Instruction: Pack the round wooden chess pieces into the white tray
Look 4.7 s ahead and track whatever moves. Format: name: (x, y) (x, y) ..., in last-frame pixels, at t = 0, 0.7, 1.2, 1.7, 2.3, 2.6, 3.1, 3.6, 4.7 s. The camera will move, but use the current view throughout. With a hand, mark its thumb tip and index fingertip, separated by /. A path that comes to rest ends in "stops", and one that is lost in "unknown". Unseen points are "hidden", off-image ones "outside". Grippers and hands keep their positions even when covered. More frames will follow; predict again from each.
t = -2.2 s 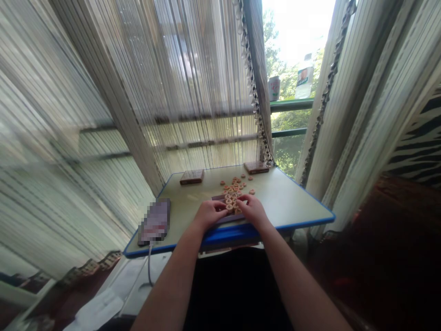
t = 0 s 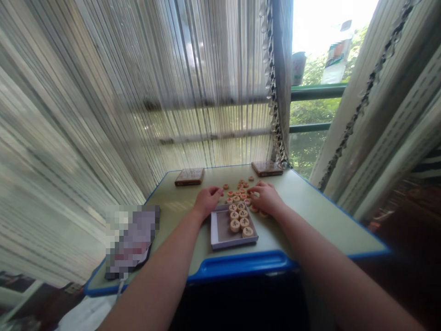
round wooden chess piece with black character: hidden (220, 192) (234, 193) (235, 193) (228, 191) (235, 191) (233, 191) (227, 187) (220, 198)
left hand: (224, 189)/(224, 194) (222, 190)/(222, 195) (240, 196)/(239, 192) (238, 193)/(240, 189) (231, 192)/(235, 188) (237, 195)/(237, 188) (238, 196)/(234, 189) (232, 194)/(226, 186) (223, 205)/(221, 195)
right hand: (252, 193)/(248, 191) (256, 195)/(255, 192) (237, 199)/(236, 193) (236, 198)/(238, 192) (238, 200)/(235, 189) (237, 200)/(236, 193) (240, 197)/(239, 188) (246, 227)/(239, 188) (249, 244)/(235, 198)

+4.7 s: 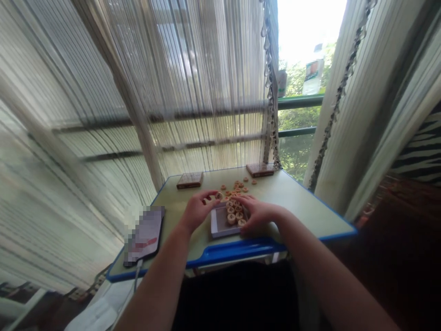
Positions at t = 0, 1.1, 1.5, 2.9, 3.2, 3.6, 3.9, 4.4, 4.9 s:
round wooden chess piece with black character: (218, 196) (221, 219) (222, 222) (227, 227) (227, 227) (227, 227) (230, 226) (232, 226) (234, 225)
left hand: (221, 202)/(219, 194) (223, 218)/(220, 218) (224, 222)/(225, 219) (219, 222)/(223, 227) (219, 223)/(223, 230) (221, 224)/(225, 229) (221, 224)/(227, 228) (222, 225)/(230, 229) (223, 225)/(231, 229)
right hand: (244, 234)/(232, 197) (247, 203)/(246, 202) (248, 204)/(248, 204) (245, 238)/(240, 200) (245, 237)/(240, 201) (244, 233)/(240, 202) (244, 233)/(239, 203) (244, 233)/(240, 203) (245, 237)/(239, 204)

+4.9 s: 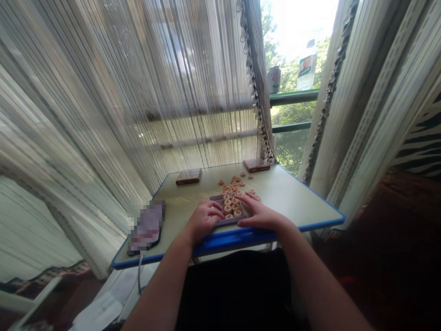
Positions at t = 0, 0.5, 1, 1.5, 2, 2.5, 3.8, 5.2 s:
round wooden chess piece with black character: hidden hidden hidden hidden (233, 189) (233, 189) (227, 212) (229, 213)
left hand: (219, 216)/(226, 220) (220, 216)/(227, 218) (209, 197)/(215, 194) (221, 185)/(222, 184) (222, 186)/(223, 188) (221, 187)/(222, 190) (223, 209)/(218, 195) (221, 210)/(217, 197)
right hand: (239, 227)/(234, 197) (239, 225)/(234, 197) (239, 199)/(235, 188) (231, 189)/(231, 190) (232, 189)/(233, 189) (234, 189)/(234, 188) (231, 216)/(227, 213) (238, 208)/(236, 202)

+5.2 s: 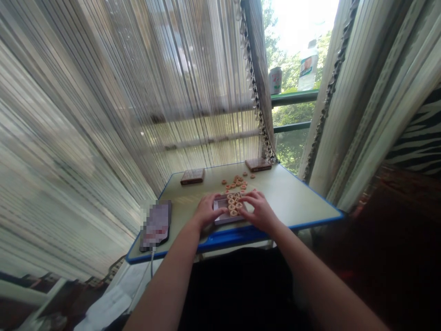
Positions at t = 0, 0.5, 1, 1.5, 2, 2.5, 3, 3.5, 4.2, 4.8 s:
left hand: (225, 210)/(221, 197) (217, 188)/(218, 183) (223, 185)/(227, 183) (227, 191)/(227, 191) (222, 184)/(223, 183) (216, 183)/(220, 184) (221, 184)/(225, 183) (218, 185)/(218, 186) (219, 196)/(216, 199) (219, 191)/(218, 194)
right hand: (241, 208)/(239, 202) (240, 198)/(241, 183) (237, 184)/(235, 177) (237, 183)/(238, 177) (237, 185)/(234, 182) (238, 185)/(233, 184) (250, 177)/(246, 173) (245, 181)/(243, 181) (242, 185)/(246, 188) (242, 189)/(241, 188)

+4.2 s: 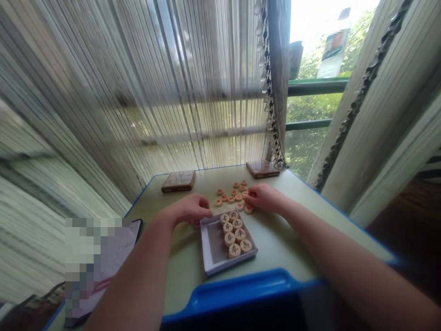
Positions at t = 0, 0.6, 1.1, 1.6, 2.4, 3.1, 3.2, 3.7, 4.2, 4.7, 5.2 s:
white square tray: (227, 242) (224, 232) (223, 233) (223, 233) (223, 233) (223, 233) (223, 233) (223, 233) (223, 232) (235, 233) (244, 234)
left hand: (213, 216)/(209, 219) (214, 206)/(211, 209) (221, 193)/(224, 196) (212, 195)/(215, 193) (215, 201)/(210, 195) (216, 200)/(211, 195) (216, 199)/(211, 197) (218, 191)/(212, 197) (212, 212)/(208, 216) (220, 213)/(214, 218) (229, 209)/(224, 214)
right hand: (245, 197)/(250, 201) (245, 203)/(243, 200) (238, 196)/(234, 194) (240, 196)/(236, 194) (239, 197)/(235, 194) (244, 190)/(240, 188) (248, 188)/(243, 186) (252, 190)/(253, 187) (237, 197)/(238, 197) (239, 192)/(238, 191) (231, 199)/(232, 197)

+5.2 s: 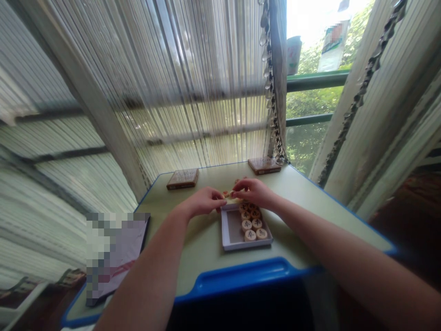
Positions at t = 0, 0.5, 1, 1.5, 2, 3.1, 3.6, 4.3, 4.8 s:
round wooden chess piece with red character: hidden hidden hidden hidden (256, 180) (232, 200) (229, 213) stops
left hand: (230, 203)/(226, 208) (226, 194)/(227, 195) (218, 193)/(219, 188) (228, 194)/(227, 194) (231, 192)/(228, 191) (225, 196)/(227, 190) (223, 209)/(224, 208) (223, 211)/(222, 211) (222, 194)/(221, 194)
right hand: (232, 194)/(233, 193) (234, 189)/(235, 188) (241, 187)/(242, 186) (246, 182)/(244, 183) (257, 179)/(254, 180) (230, 203)/(232, 199) (227, 220)/(229, 214) (227, 215)/(224, 214) (259, 180)/(256, 178)

